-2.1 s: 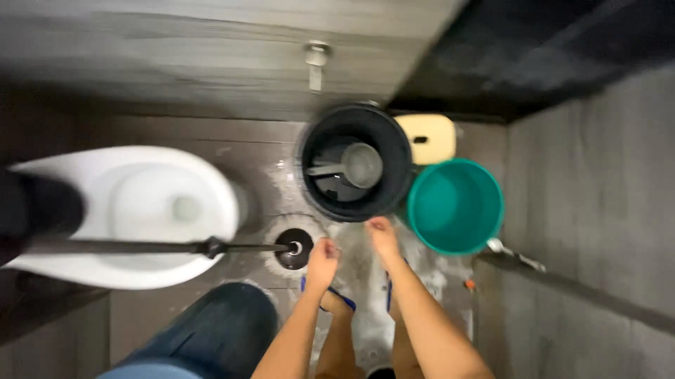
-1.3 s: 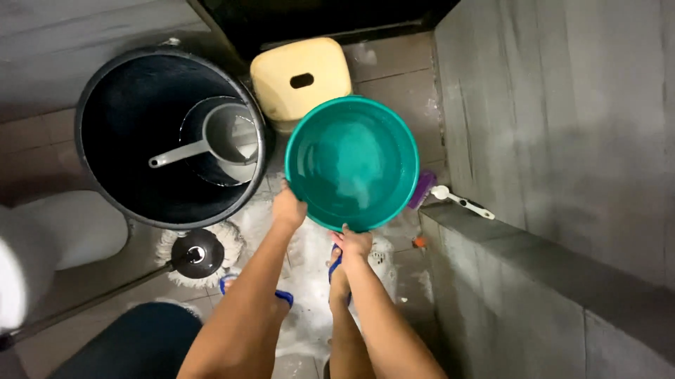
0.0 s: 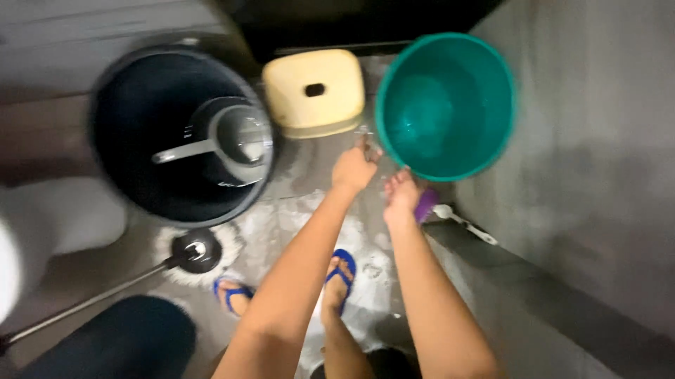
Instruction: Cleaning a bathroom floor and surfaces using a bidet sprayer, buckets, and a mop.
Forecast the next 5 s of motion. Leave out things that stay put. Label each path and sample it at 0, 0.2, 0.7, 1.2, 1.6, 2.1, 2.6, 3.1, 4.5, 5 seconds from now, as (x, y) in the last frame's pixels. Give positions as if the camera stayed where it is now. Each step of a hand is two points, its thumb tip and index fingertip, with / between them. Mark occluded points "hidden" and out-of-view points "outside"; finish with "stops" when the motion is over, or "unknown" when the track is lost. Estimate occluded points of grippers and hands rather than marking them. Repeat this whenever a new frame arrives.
large black bucket with dipper: (181, 137) (181, 137) (202, 137) (305, 201) (353, 212) (299, 265) stops
spin mop with steel handle: (100, 300) (100, 300) (100, 300) (100, 300) (100, 300) (100, 300) (100, 300) outside outside (85, 21)
left hand: (378, 154)/(363, 136) (299, 155)/(291, 141) (164, 194)/(141, 177) (259, 240)/(236, 222) (308, 251)/(275, 230) (250, 230)/(236, 220) outside outside outside outside
right hand: (405, 168)/(408, 168) (316, 153)/(321, 151) (268, 191)/(280, 183) (349, 249)/(357, 244) (386, 265)/(402, 264) (288, 218)/(292, 211) outside outside unknown

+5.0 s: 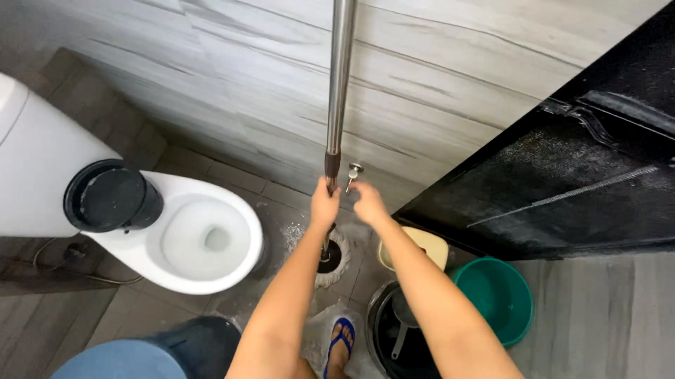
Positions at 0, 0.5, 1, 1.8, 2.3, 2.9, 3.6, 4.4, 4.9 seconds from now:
spin mop with steel handle: (332, 168) (338, 177) (347, 173) (346, 176) (400, 171) (416, 185) (401, 186) (405, 226) (398, 224)
left hand: (338, 188)/(332, 184) (342, 193)/(337, 185) (349, 192)/(344, 183) (352, 199)/(342, 201) (371, 219)/(370, 217) (369, 241)/(367, 226) (403, 225)/(403, 193) (368, 253)/(377, 248) (390, 234)/(378, 225)
right hand: (360, 201)/(351, 185) (364, 201)/(367, 184) (381, 216)/(381, 211) (354, 198)/(355, 202) (377, 193)/(384, 179) (457, 161)/(461, 180) (402, 156)/(417, 187) (414, 182)/(409, 203) (382, 181)/(390, 209)

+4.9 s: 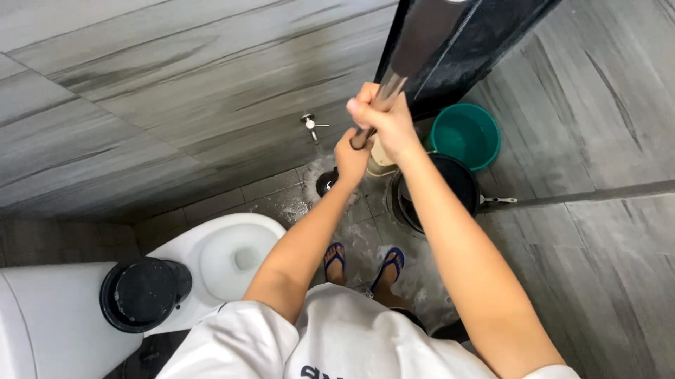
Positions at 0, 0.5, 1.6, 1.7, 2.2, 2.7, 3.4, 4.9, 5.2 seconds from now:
spin mop with steel handle: (365, 133) (371, 120) (392, 143) (394, 139) (418, 163) (385, 139) (360, 111) (387, 117) (392, 112)
left hand: (373, 138)/(360, 139) (374, 151)/(370, 141) (376, 162)/(379, 149) (383, 161)/(381, 151) (409, 173)/(409, 157) (381, 154)/(377, 141) (365, 135)/(363, 126) (380, 142)/(377, 133) (387, 137)/(384, 128)
right hand: (354, 97)/(372, 112) (378, 63)/(381, 88) (354, 144)/(372, 151) (360, 142)/(375, 152) (405, 152)/(422, 162) (365, 123)/(378, 141) (336, 94)/(349, 104) (361, 109)/(370, 121) (368, 102)/(377, 114)

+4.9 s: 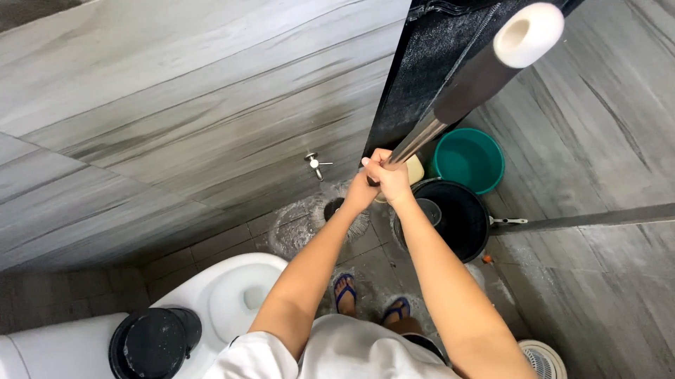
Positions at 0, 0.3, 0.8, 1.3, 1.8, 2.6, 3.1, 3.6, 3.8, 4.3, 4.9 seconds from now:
spin mop with steel handle: (390, 163) (395, 159) (396, 135) (392, 130) (400, 137) (407, 135) (405, 152) (420, 156) (424, 154) (424, 156) (386, 133)
left hand: (384, 185)/(380, 176) (390, 180)/(387, 171) (395, 162)/(390, 154) (393, 152)/(386, 145) (399, 157)/(390, 148) (404, 167)/(396, 162) (405, 175)/(396, 170) (414, 177)/(405, 171) (417, 173)/(407, 168) (417, 161)/(403, 158) (390, 159)/(390, 147)
right hand: (364, 161)/(374, 172) (370, 153)/(380, 165) (375, 117)/(386, 134) (374, 110)/(387, 125) (384, 129)/(390, 147) (413, 73)/(428, 94) (406, 108)/(425, 126) (427, 118)/(446, 135) (435, 107)/(451, 128) (442, 105)/(453, 127) (383, 84)/(393, 106)

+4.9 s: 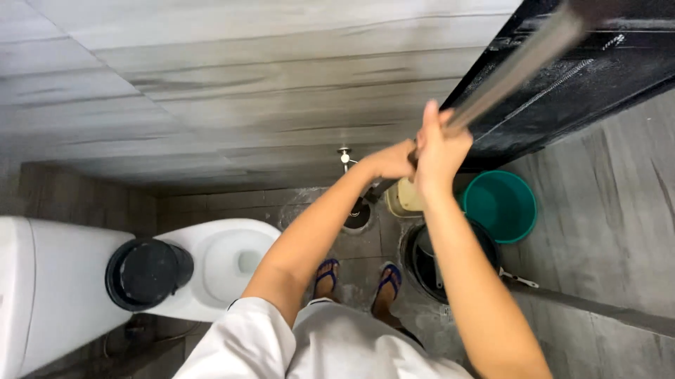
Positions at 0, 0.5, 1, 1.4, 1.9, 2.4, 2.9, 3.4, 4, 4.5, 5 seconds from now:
spin mop with steel handle: (420, 153) (405, 168) (399, 178) (412, 150) (425, 165) (431, 176) (449, 176) (469, 153) (441, 164) (429, 159) (422, 165)
left hand: (415, 178)/(420, 166) (400, 191)/(401, 186) (393, 195)/(392, 181) (413, 173)/(411, 165) (427, 170)/(421, 165) (429, 177)/(423, 176) (450, 180)/(446, 175) (473, 156)/(470, 144) (442, 170)/(439, 162) (425, 159)/(420, 156) (431, 166)/(415, 163)
right hand: (432, 104)/(435, 130) (391, 144)/(396, 162) (380, 158)/(387, 175) (408, 115)/(423, 136) (426, 139)/(441, 148) (433, 156)/(451, 167) (456, 149)/(474, 162) (507, 102)/(528, 123) (449, 133)/(469, 144) (436, 119)/(454, 134) (424, 136)/(435, 150)

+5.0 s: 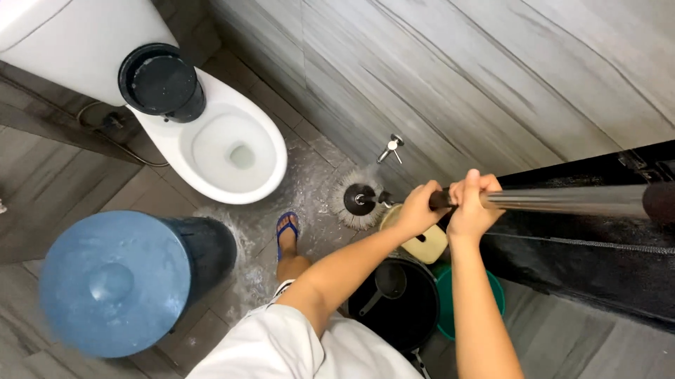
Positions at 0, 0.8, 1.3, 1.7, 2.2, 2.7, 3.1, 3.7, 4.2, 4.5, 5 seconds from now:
spin mop with steel handle: (445, 198) (440, 192) (454, 182) (435, 188) (440, 189) (440, 200) (442, 194) (454, 199) (451, 191) (438, 187) (429, 208)
left hand: (449, 208)/(440, 194) (445, 207)/(442, 197) (443, 207)/(448, 197) (421, 201)/(423, 187) (444, 192)/(440, 185) (442, 201)/(439, 196) (433, 212)/(432, 205) (442, 212)/(441, 206) (447, 202)/(444, 197) (430, 194)/(424, 195) (425, 205)/(423, 203)
right hand: (474, 171)/(471, 192) (440, 171)/(445, 188) (478, 145)/(478, 169) (435, 162)/(439, 177) (447, 165)/(450, 184) (449, 178)/(450, 193) (447, 174)/(451, 183) (476, 170)/(477, 196) (467, 163)/(462, 188) (448, 162)/(445, 181) (432, 198)/(437, 210)

